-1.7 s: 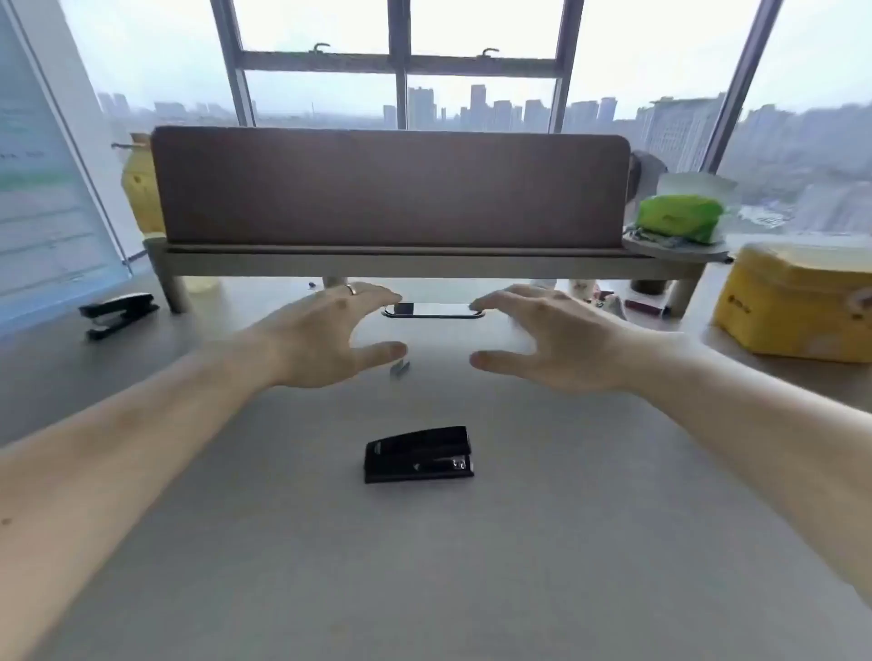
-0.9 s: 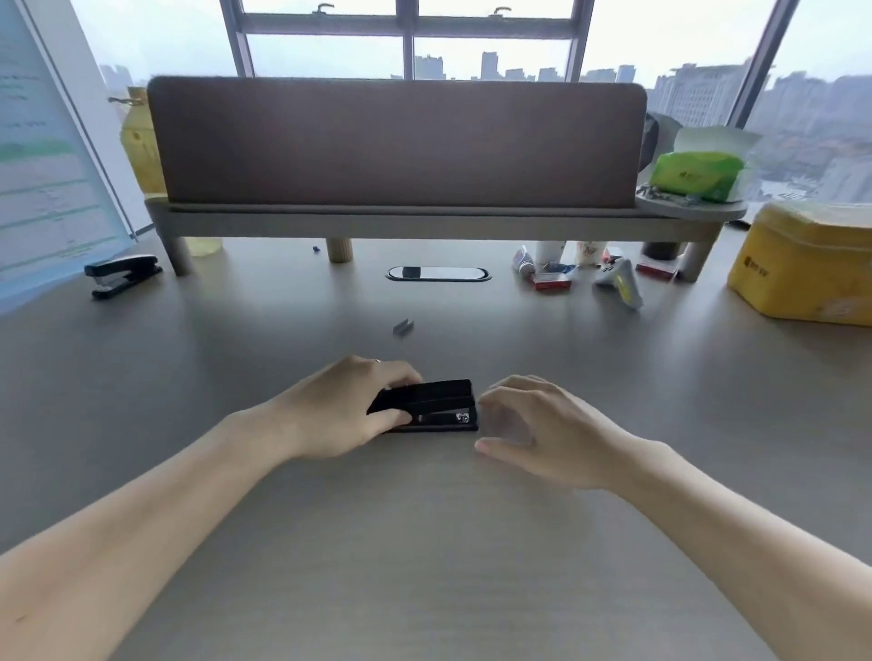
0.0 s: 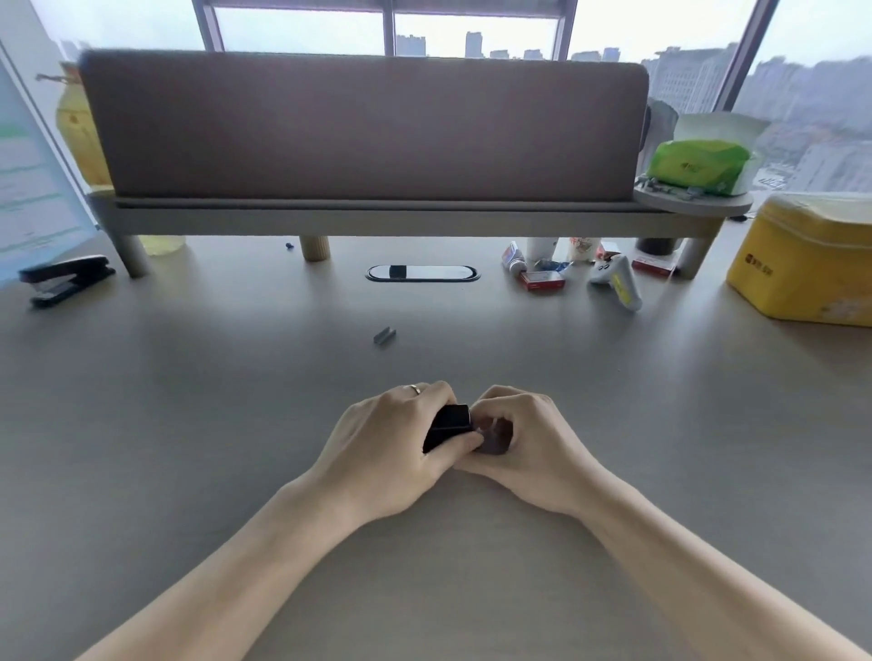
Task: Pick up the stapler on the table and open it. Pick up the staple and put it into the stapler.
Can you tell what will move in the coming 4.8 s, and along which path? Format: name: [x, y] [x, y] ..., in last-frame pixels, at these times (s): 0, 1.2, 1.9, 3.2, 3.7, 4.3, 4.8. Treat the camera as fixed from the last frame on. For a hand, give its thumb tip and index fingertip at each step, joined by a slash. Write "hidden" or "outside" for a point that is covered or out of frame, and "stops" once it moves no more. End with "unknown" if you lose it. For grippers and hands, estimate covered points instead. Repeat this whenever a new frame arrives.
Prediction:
black stapler: [447, 427] [398, 436] stops
small silver staple strip: [384, 335] [384, 335] [384, 335] [417, 369] [418, 393] [423, 397] [425, 419]
left hand: [481, 430]/[454, 419] [299, 415]/[320, 405] [363, 398]/[346, 395] [421, 373]/[422, 358] [416, 401]/[404, 397] [409, 404]/[416, 395] [409, 423]/[420, 414]
right hand: [449, 457]/[467, 451] [445, 453]/[456, 442] [462, 465]/[451, 418] [430, 355]/[430, 374] [432, 398]/[433, 396] [427, 422]/[439, 397] [445, 433]/[457, 428]

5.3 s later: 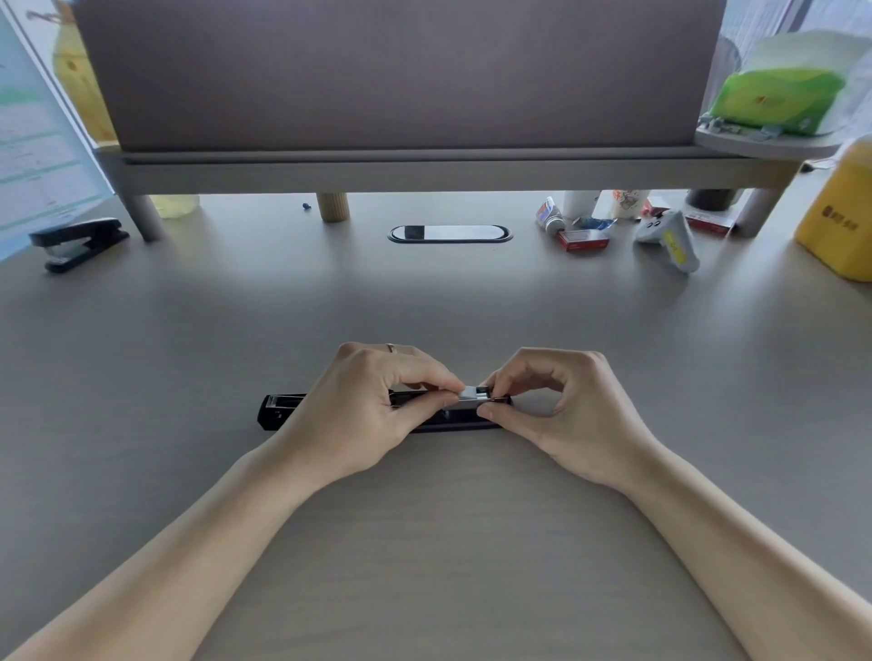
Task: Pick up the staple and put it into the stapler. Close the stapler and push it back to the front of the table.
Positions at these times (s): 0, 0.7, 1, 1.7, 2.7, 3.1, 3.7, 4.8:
black stapler: [441, 416] [448, 412] [445, 411] [434, 405] [467, 393] [476, 393] [447, 402] [404, 249]
left hand: [448, 397]/[460, 389] [450, 404]/[451, 398] [458, 409]/[465, 393] [373, 411]/[389, 389] [482, 334]/[433, 380] [492, 333]/[447, 395] [431, 414]/[413, 383] [394, 266]/[376, 255]
right hand: [485, 408]/[502, 404] [485, 406]/[502, 404] [486, 408]/[503, 404] [487, 412]/[503, 393] [485, 408]/[496, 328] [487, 410]/[496, 323] [482, 463]/[483, 356] [455, 380]/[452, 314]

